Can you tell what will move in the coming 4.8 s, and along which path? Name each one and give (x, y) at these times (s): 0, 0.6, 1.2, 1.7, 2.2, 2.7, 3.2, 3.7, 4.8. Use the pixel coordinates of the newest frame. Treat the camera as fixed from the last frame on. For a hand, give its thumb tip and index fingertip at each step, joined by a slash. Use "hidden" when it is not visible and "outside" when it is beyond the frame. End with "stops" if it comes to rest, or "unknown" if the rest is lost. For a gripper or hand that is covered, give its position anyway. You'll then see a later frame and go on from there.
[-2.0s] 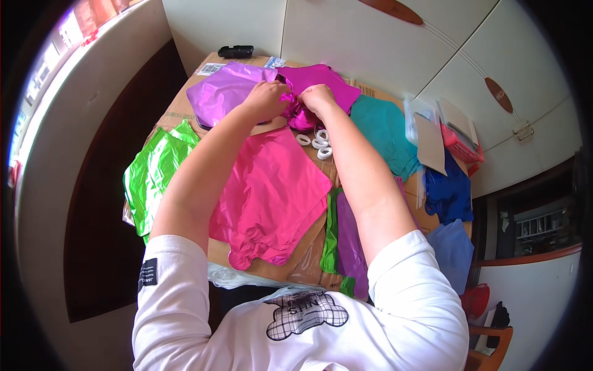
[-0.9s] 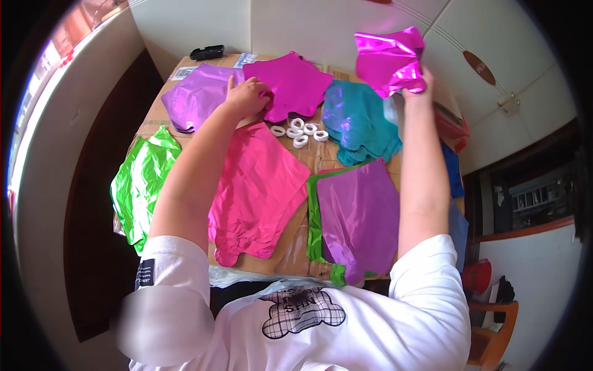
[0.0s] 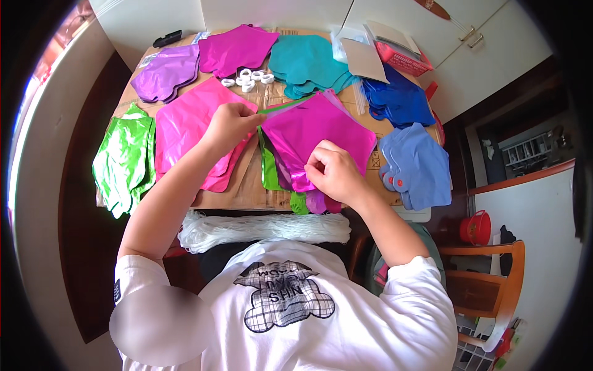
magenta foil star balloon: (317, 137) (313, 157) (315, 163) (315, 163) (315, 163) (315, 163) (315, 163) hidden hidden
teal foil star balloon: (309, 61) (309, 61) (305, 60) (410, 34) (326, 82) (312, 98) (297, 179) (330, 143) (358, 204)
left hand: (264, 118)/(254, 123) (279, 152)/(275, 141) (290, 67)/(295, 56) (283, 80)/(284, 74) (323, 79)/(323, 84) (320, 80)/(323, 86) (277, 162)/(282, 147) (290, 171)/(282, 176) (395, 100)/(391, 95)
right hand: (309, 168)/(314, 168) (290, 64)/(306, 65) (296, 64)/(301, 68) (429, 32)/(417, 23) (326, 100)/(339, 93) (364, 97)/(355, 100) (354, 139)/(329, 146) (371, 140)/(367, 135) (410, 119)/(410, 119)

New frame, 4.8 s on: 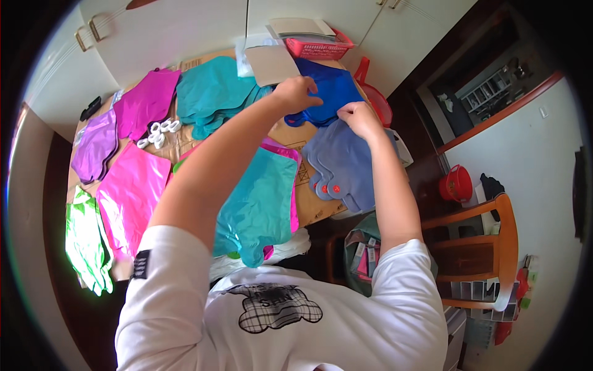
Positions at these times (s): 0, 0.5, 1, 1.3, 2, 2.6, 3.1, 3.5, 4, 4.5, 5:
dark blue foil star balloon: (326, 91) (326, 92) (333, 60) (235, 170) (237, 185) (237, 185) (237, 185) (237, 185) hidden hidden hidden
light blue foil star balloon: (347, 162) (347, 162) (347, 162) (347, 162) (358, 162) (359, 162) (429, 172) (396, 138) (233, 194) stops
left hand: (316, 99)/(311, 94) (316, 94)/(313, 94) (305, 59)/(294, 59) (256, 211)/(250, 211) (332, 145)/(328, 136) (344, 142)/(341, 139) (334, 156)/(337, 150) (272, 98)/(275, 91) (232, 260)/(247, 260) (227, 335)/(238, 321) outside
right hand: (340, 113)/(341, 112) (334, 107)/(337, 103) (328, 114)/(332, 107) (347, 113)/(356, 115) (352, 152)/(356, 154) (353, 150)/(354, 152) (458, 168)/(446, 151) (408, 154)/(403, 141) (219, 205)/(224, 195) (271, 195)/(271, 183) (262, 211)/(261, 203)

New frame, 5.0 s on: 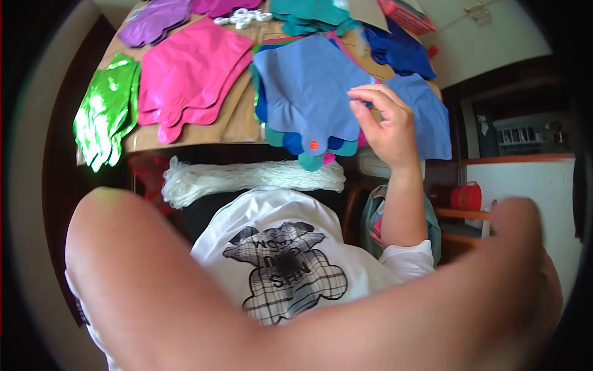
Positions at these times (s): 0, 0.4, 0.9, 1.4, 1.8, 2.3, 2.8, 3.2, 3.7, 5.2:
light blue foil star balloon: (309, 88) (309, 88) (309, 88) (309, 88) (312, 87) (312, 98) (315, 99) (317, 101) (322, 93) (310, 105)
stack of mixed-colour foil balloons: (309, 96) (309, 96) (309, 96) (309, 96) (310, 95) (308, 103) (311, 104) (314, 104) (318, 97) (310, 108)
left hand: (436, 326)/(475, 306) (423, 352)/(469, 311) (416, 312)/(457, 290) (439, 340)/(501, 302) (296, 148)/(304, 157) (309, 143)/(339, 154) (301, 142)/(328, 152) (322, 155)/(330, 162) (319, 143)/(319, 151) (319, 164)/(326, 175)
right hand: (355, 103)/(357, 94) (363, 94)/(363, 90) (368, 78)/(369, 75) (361, 69)/(369, 65) (350, 76)/(359, 65) (352, 80)/(355, 68) (356, 76)/(361, 66) (355, 76)/(360, 71) (356, 75)/(357, 85) (308, 45)/(320, 54)

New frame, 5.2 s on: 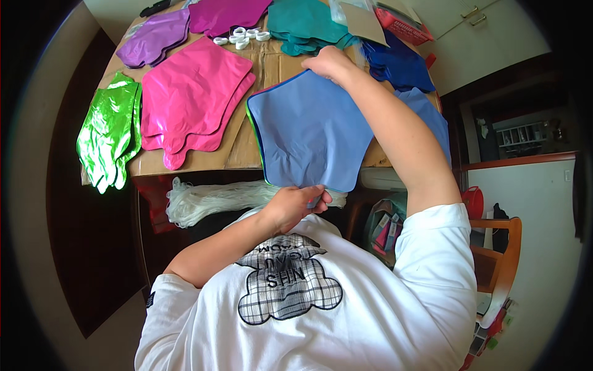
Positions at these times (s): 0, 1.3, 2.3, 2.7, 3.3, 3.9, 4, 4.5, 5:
left hand: (320, 186)/(328, 196) (321, 186)/(328, 194) (318, 182)/(325, 191) (327, 190)/(333, 199) (323, 187)/(327, 192) (318, 181)/(326, 190) (310, 177)/(327, 189) (320, 176)/(325, 185) (322, 175)/(326, 184)
right hand: (306, 64)/(319, 72) (328, 78)/(318, 76) (320, 71)/(314, 68) (311, 68)/(319, 73) (320, 71)/(325, 76) (325, 79)/(315, 76) stops

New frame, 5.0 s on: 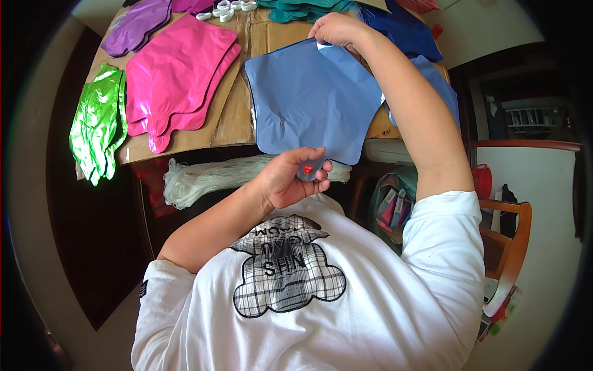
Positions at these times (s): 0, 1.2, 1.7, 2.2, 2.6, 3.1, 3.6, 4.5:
light blue foil star balloon: (311, 100) (307, 103) (318, 116) (324, 101) (316, 96) (310, 100) (324, 98) (322, 104)
stack of mixed-colour foil balloons: (311, 100) (307, 103) (312, 115) (316, 101) (314, 94) (308, 98) (312, 98) (314, 101)
left hand: (318, 148)/(323, 157) (320, 146)/(324, 155) (328, 152)/(331, 161) (320, 142)/(321, 150) (319, 144)/(321, 155) (316, 144)/(319, 156) (314, 144)/(317, 153) (252, 102)/(249, 95)
right hand: (321, 41)/(311, 40) (284, 53)/(268, 38) (278, 111)/(272, 111) (288, 67)/(276, 69) (283, 52)/(279, 52) (269, 59)/(269, 55) (306, 72)/(297, 67) (305, 77)/(303, 73)

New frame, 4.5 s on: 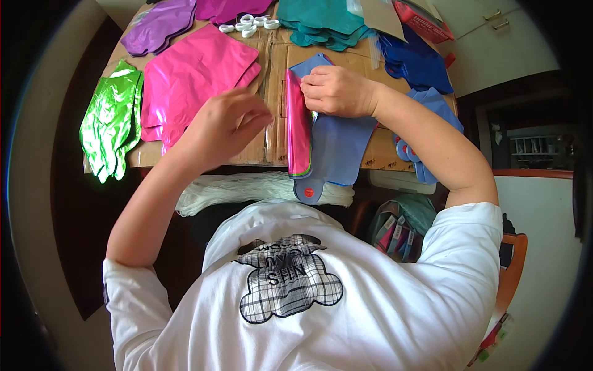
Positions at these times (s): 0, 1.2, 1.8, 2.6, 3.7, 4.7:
light blue foil star balloon: (332, 132) (333, 125) (324, 128) (311, 122) (311, 124) (317, 110)
stack of mixed-colour foil balloons: (324, 128) (324, 125) (315, 125) (309, 121) (311, 124) (316, 116)
left hand: (266, 125)/(264, 118) (286, 143)/(299, 101) (290, 144)/(302, 100) (292, 145)/(301, 90) (296, 137)/(301, 95) (295, 112)/(306, 104)
right hand: (319, 103)/(316, 99) (365, 142)/(340, 151) (345, 93)/(347, 74) (302, 124)/(302, 108) (309, 212)/(322, 159) (324, 114)/(316, 105)

